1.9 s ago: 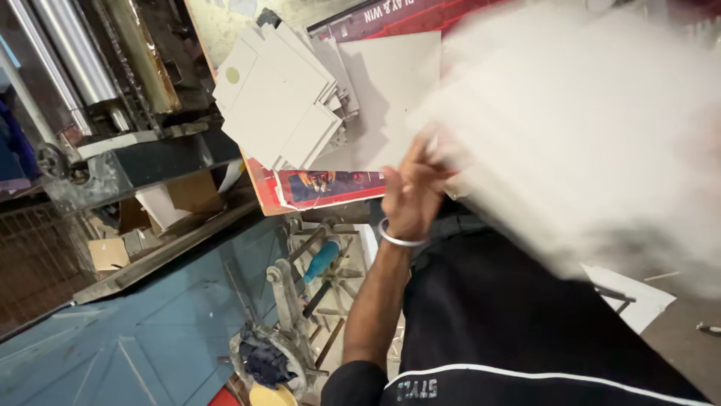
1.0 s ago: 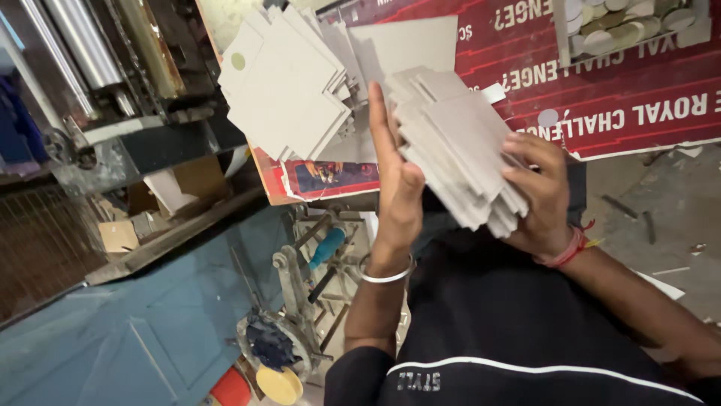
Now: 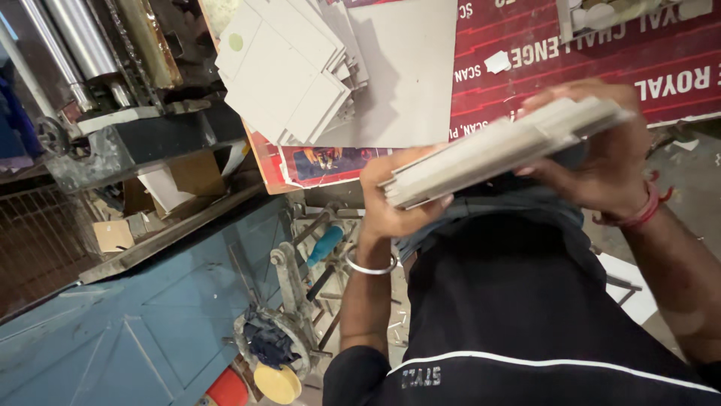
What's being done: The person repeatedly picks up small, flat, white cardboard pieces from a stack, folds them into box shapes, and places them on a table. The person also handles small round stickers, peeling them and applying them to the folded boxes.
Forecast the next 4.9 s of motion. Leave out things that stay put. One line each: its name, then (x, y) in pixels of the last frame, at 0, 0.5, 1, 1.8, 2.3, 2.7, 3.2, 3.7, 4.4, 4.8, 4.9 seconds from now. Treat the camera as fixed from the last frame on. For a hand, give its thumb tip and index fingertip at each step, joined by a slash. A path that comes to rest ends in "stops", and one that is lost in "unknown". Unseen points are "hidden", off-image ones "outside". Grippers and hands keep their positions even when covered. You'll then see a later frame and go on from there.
stack of white die-cut cardboard blanks: (505, 150) (504, 148) (502, 158) (456, 104) (466, 90) (463, 89) (465, 93) (463, 95) stops
left hand: (447, 195)/(420, 141) (470, 164)/(422, 131) (473, 171)/(432, 127) (427, 121)/(378, 80) (413, 101)/(398, 89) (408, 99)/(396, 89) (402, 104)/(396, 98) (398, 102)/(388, 93) (411, 122)/(402, 111) (417, 128)/(411, 135) (416, 123)/(412, 131)
right hand: (519, 168)/(567, 84) (522, 161)/(577, 120) (522, 186)/(567, 120) (484, 144)/(492, 99) (483, 130)/(489, 90) (484, 127)/(490, 89) (486, 126)/(490, 92) (481, 129)/(485, 88) (490, 127)/(486, 89) stops

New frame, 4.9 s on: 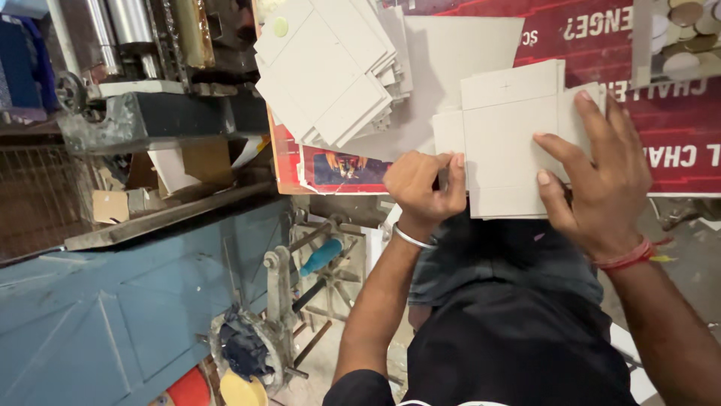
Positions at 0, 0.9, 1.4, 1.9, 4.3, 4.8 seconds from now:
left hand: (456, 155)/(450, 163) (454, 148)/(449, 157) (454, 147)/(450, 157) (453, 147)/(447, 157) (456, 139)/(448, 146) (454, 140)/(446, 147)

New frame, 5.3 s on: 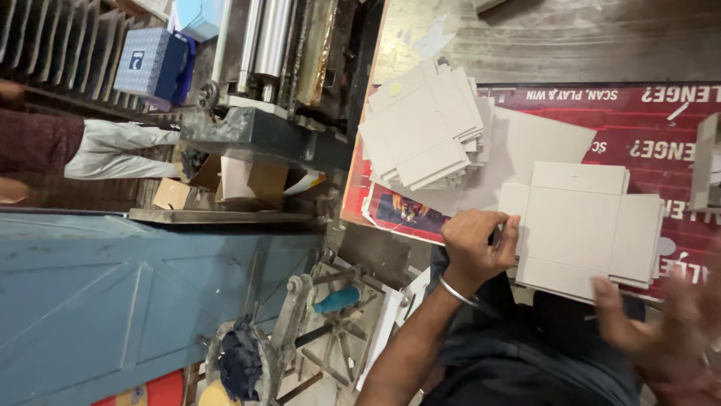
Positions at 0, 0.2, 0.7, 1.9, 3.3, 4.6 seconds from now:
right hand: (600, 289)/(665, 264) (555, 242)/(586, 198) (541, 239)/(545, 214) (546, 239)/(548, 226) (550, 235)/(552, 227) (549, 238)/(552, 233)

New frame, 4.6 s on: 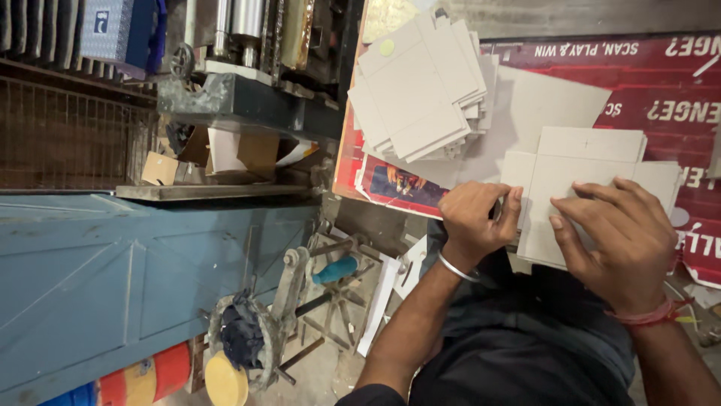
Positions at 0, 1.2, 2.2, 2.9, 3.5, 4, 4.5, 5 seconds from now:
left hand: (519, 189)/(507, 194) (518, 188)/(508, 193) (518, 189)/(506, 193) (518, 189)/(506, 193) (518, 189)/(507, 194) (545, 221)/(541, 173) (549, 228)/(542, 169) (548, 219)/(537, 169)
right hand: (555, 209)/(560, 205) (555, 210)/(559, 205) (557, 210)/(563, 210) (558, 214)/(563, 210) (559, 215)/(564, 213) (546, 212)/(560, 192) (549, 213)/(556, 189) (555, 209)/(549, 191)

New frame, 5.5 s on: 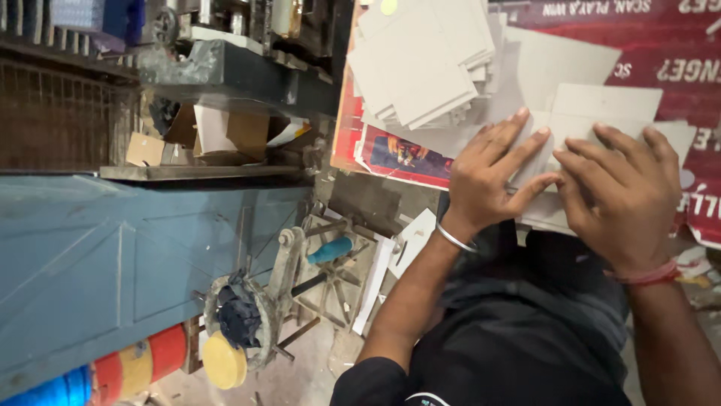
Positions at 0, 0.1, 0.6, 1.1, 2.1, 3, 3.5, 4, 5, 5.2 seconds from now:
left hand: (556, 177)/(547, 129) (556, 173)/(546, 129) (551, 159)/(549, 122) (552, 156)/(552, 121) (542, 151)/(539, 126) (541, 151)/(539, 128) (538, 152)/(536, 129) (543, 153)/(540, 122) stops
right hand: (564, 168)/(563, 153) (566, 170)/(566, 157) (575, 172)/(579, 169) (572, 173)/(577, 170) (567, 168)/(573, 166) (573, 170)/(577, 166) (572, 171)/(575, 165) (577, 176)/(582, 168) (564, 178)/(591, 191) (561, 180)/(585, 190)

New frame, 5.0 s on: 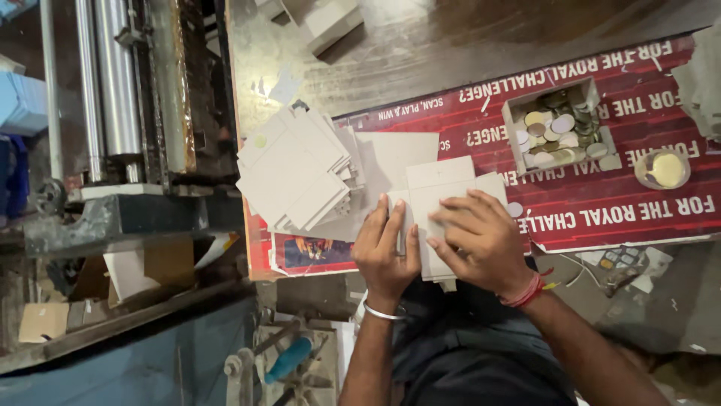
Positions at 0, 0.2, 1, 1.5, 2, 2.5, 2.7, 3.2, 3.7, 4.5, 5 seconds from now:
right hand: (430, 238)/(453, 242) (429, 241)/(449, 243) (430, 244)/(442, 238) (430, 248)/(443, 244) (427, 251)/(441, 245) (427, 250)/(442, 244) (428, 249)/(441, 244) (429, 249)/(442, 245) (430, 250)/(443, 245) (680, 238)/outside (664, 237)/outside

